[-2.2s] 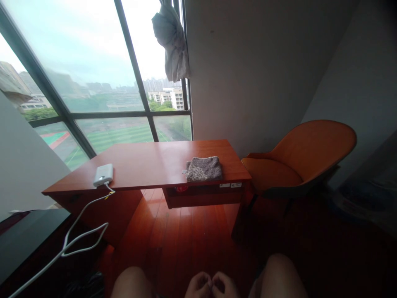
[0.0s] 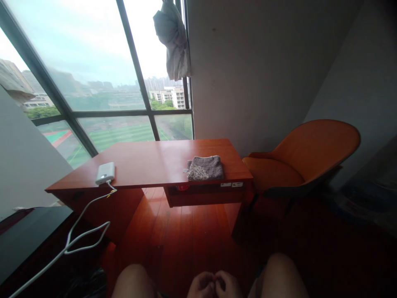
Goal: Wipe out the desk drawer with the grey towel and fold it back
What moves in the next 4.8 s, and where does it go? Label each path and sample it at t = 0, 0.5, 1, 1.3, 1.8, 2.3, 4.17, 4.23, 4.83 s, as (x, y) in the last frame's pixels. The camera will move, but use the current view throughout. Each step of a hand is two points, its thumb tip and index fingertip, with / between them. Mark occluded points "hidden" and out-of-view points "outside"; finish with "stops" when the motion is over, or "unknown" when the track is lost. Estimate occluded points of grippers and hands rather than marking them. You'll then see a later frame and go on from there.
right hand: (219, 283)/(213, 283) (219, 281)/(213, 283) (218, 278)/(213, 283) (219, 280)/(214, 285) (218, 277)/(215, 286) (217, 278)/(215, 285) stops

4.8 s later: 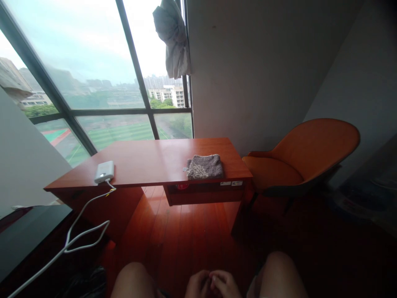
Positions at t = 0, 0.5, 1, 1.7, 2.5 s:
left hand: (213, 278)/(215, 285) (213, 280)/(215, 287) (212, 278)/(215, 290) (206, 201)/(209, 196) (214, 185)/(214, 167)
right hand: (214, 275)/(209, 277) (211, 275)/(209, 282) (214, 279)/(209, 283) (219, 272)/(216, 270) unknown

